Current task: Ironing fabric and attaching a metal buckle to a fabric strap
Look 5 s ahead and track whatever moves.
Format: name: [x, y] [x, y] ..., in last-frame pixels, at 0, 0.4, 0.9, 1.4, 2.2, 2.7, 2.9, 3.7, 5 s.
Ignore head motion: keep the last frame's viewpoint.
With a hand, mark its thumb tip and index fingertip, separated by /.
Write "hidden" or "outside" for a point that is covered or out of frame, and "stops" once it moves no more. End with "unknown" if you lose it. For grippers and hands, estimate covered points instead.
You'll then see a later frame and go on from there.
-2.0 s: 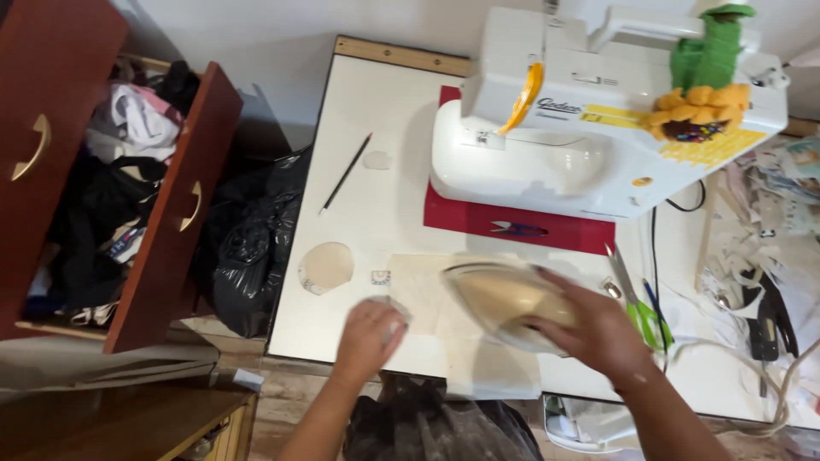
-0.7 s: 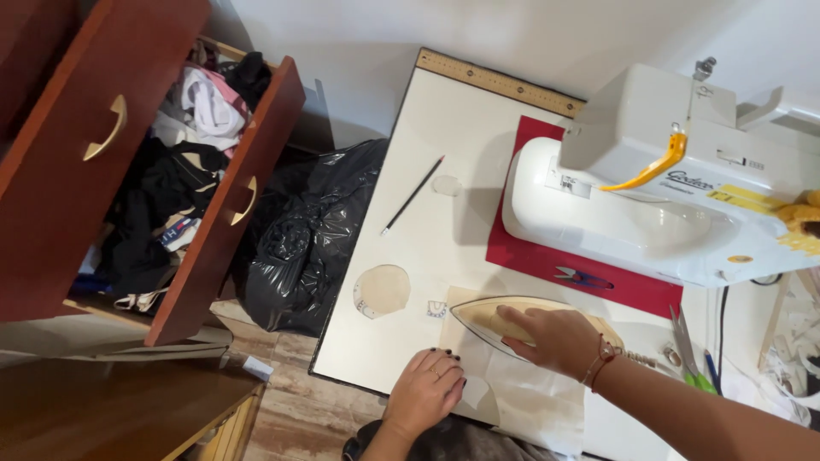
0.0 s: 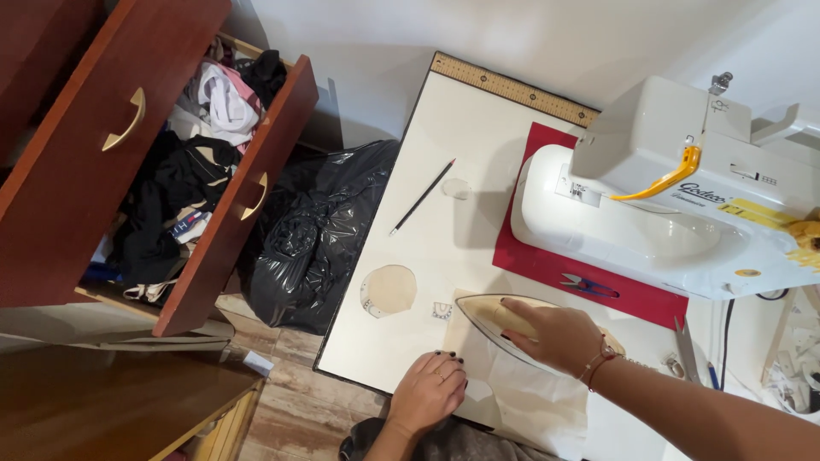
left hand: [461, 381]/[462, 380] [462, 377]/[462, 378] [464, 376]/[463, 378] [575, 354]/[579, 328] [567, 323]/[585, 316] [557, 337]/[576, 319] [556, 335]/[580, 324] [564, 347]/[585, 331] [567, 323]/[585, 316]
right hand: [507, 333]/[506, 306] [504, 346]/[502, 319] [507, 330]/[510, 301] [525, 340]/[527, 339] [559, 334]/[560, 330] [535, 373]/[536, 366] [535, 378]/[536, 370] [526, 373]/[528, 362] [526, 379]/[529, 360]

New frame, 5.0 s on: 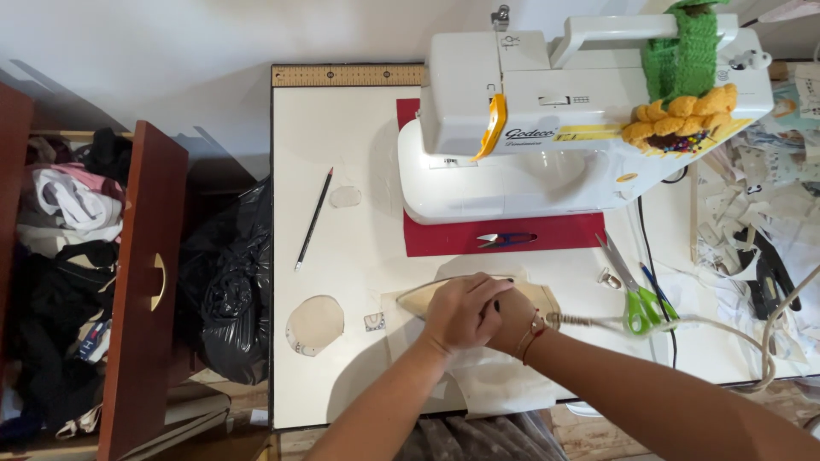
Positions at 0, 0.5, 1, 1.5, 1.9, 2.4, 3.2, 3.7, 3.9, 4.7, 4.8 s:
cream clothes iron: [471, 305] [474, 292] [493, 338] [485, 341] [465, 337] [463, 337] [480, 336] [475, 333] [515, 329] [464, 324] [489, 326]
left hand: [494, 302]/[509, 288] [497, 287]/[514, 270] [431, 368]/[438, 357] [414, 378]/[422, 370] [414, 381]/[421, 374] stops
right hand: [496, 353]/[494, 332] [449, 282]/[449, 264] [474, 333]/[443, 304] [472, 340]/[444, 314] [457, 340]/[432, 309] [459, 341]/[427, 317] [474, 341]/[441, 312] [472, 335]/[437, 316] [509, 332]/[492, 314] [454, 333]/[429, 304] [482, 330]/[458, 300]

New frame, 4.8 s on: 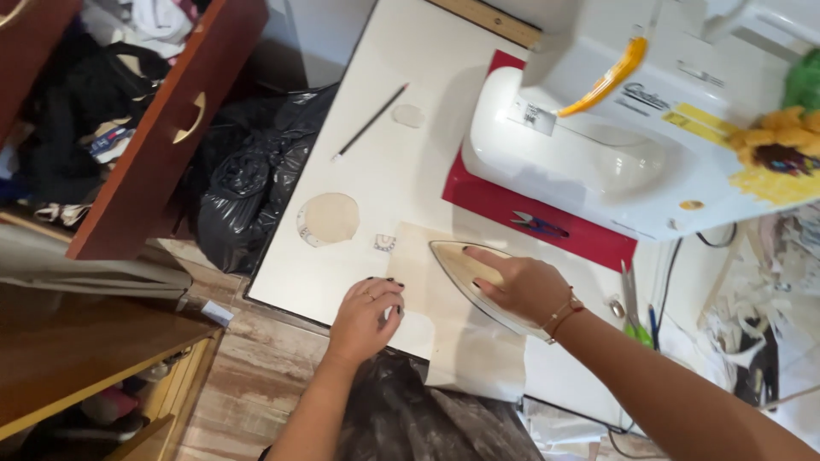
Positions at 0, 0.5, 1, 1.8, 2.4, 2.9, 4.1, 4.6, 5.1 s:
cream clothes iron: [489, 280] [627, 338] [644, 341] [643, 358] stops
beige pressing cloth: [459, 314] [459, 314] [459, 314] [458, 305] [456, 303] [479, 285] [474, 273] stops
white printed fabric strap: [384, 243] [384, 243] [384, 243] [384, 243] [384, 243] [384, 243] [472, 276] [428, 261] [430, 260]
left hand: [398, 309]/[400, 309] [398, 306]/[408, 307] [473, 306]/[486, 274] [447, 335]/[451, 335] [444, 313]/[442, 313] [492, 175]/[508, 177] [474, 265]/[475, 257] [411, 234]/[400, 253] [366, 241]/[358, 220]
right hand: [480, 283]/[469, 248] [630, 344]/[658, 299] [628, 360]/[688, 371] [597, 434]/[602, 431] [474, 371]/[473, 361] [476, 366]/[475, 357] [469, 344]/[475, 306] [473, 319]/[467, 305] [489, 281]/[493, 272]

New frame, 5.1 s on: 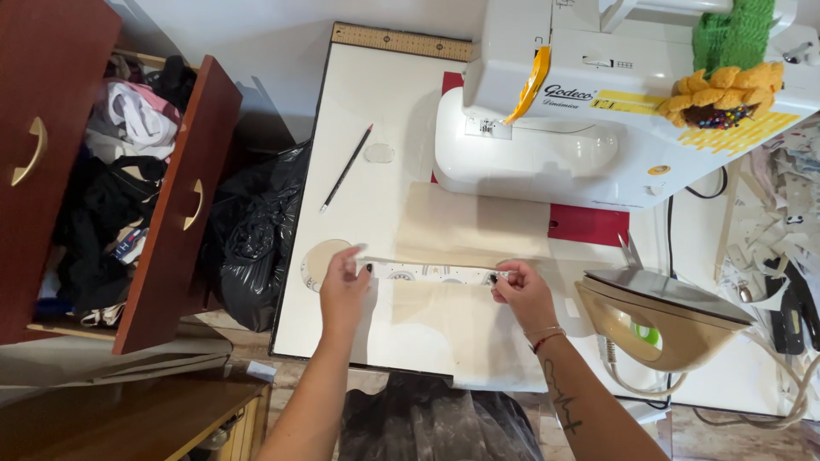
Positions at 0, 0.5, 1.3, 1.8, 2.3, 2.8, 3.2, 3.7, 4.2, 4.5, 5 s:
cream clothes iron: [659, 319] [659, 319] [659, 319] [653, 310] [472, 278] [476, 277] [452, 273] [473, 274] [484, 278] [461, 274] [490, 279]
beige pressing cloth: [469, 282] [472, 270] [480, 305] [473, 318] stops
white printed fabric strap: [433, 273] [442, 272] [376, 263] stops
left hand: [369, 269]/[359, 252] [425, 213]/[404, 190] [438, 331]/[433, 321] [479, 319]/[488, 291] [409, 321]/[415, 318] stops
right hand: [495, 279]/[498, 269] [479, 309]/[478, 286] [587, 363]/[594, 372] [652, 342]/[647, 340] [481, 290]/[466, 252] [486, 288]/[473, 264] [457, 288]/[444, 260] [480, 288]/[470, 265] [492, 291]/[480, 264] [466, 287]/[453, 260] [493, 292]/[482, 266]

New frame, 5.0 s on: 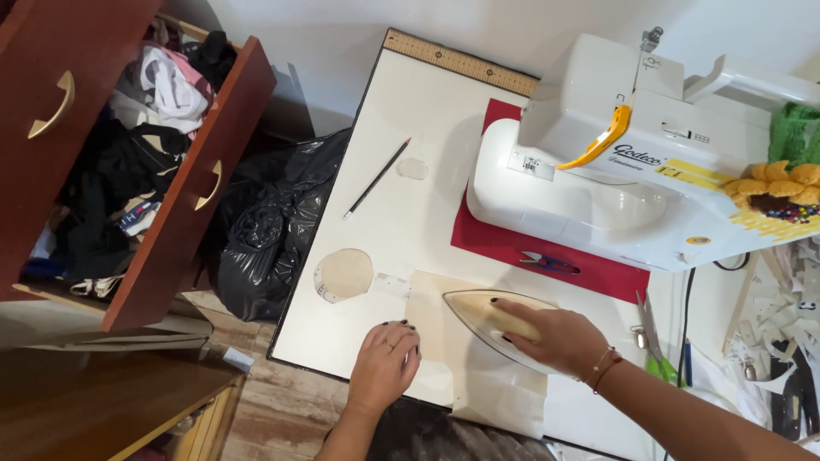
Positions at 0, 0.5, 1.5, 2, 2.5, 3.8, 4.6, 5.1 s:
cream clothes iron: [512, 327] [468, 315] [481, 319] [493, 319] [524, 331] [642, 339] [650, 385] [656, 390]
beige pressing cloth: [479, 353] [479, 353] [479, 353] [479, 353] [479, 353] [479, 353] [489, 324] [482, 320]
white printed fabric strap: [392, 284] [392, 284] [392, 284] [392, 284] [392, 284] [392, 284] [392, 284] [440, 307]
left hand: [413, 347]/[418, 344] [412, 345]/[417, 344] [411, 346]/[415, 347] [412, 344]/[417, 347] [413, 345]/[417, 345] [411, 361]/[417, 347] [445, 226]/[447, 228] [469, 317]/[474, 308]
right hand: [506, 335]/[497, 305] [460, 321]/[449, 290] [473, 326]/[461, 296] [483, 323]/[473, 294] [514, 332]/[508, 302] [659, 384]/[669, 368] [643, 405]/[661, 393] [631, 410]/[639, 398]

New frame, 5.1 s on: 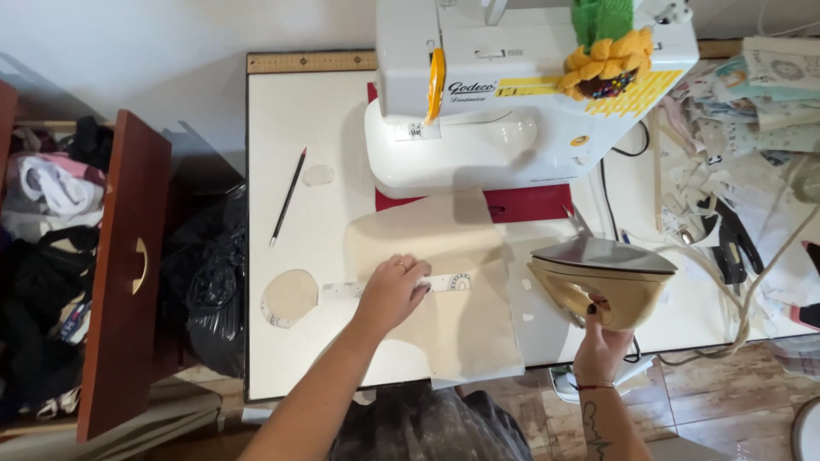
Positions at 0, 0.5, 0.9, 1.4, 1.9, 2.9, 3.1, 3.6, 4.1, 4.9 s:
cream clothes iron: [602, 282] [602, 284] [589, 281] [600, 283] [600, 283] [600, 283] [600, 283] [600, 283] [603, 283] [443, 289]
beige pressing cloth: [438, 284] [438, 284] [438, 284] [438, 284] [438, 284] [433, 286] [436, 283] [448, 312] stops
white printed fabric strap: [397, 287] [399, 291] [450, 276] [426, 284] [389, 322] [407, 289] [339, 293] stops
left hand: [425, 285]/[425, 276] [419, 291]/[426, 282] [446, 296]/[438, 291] [423, 283]/[448, 277] [321, 292]/[343, 275] [377, 234]/[358, 215] [381, 233]/[372, 225] [416, 352]/[411, 337] [460, 326]/[452, 284] [384, 341]/[385, 336]
right hand: [591, 308]/[594, 295] [581, 326]/[623, 305] [580, 317]/[596, 299] [479, 358]/[499, 309] [443, 348]/[429, 324] [463, 288]/[471, 268] [479, 285]/[489, 268] [590, 348]/[598, 340] [583, 319]/[606, 299] [438, 299]/[419, 272]

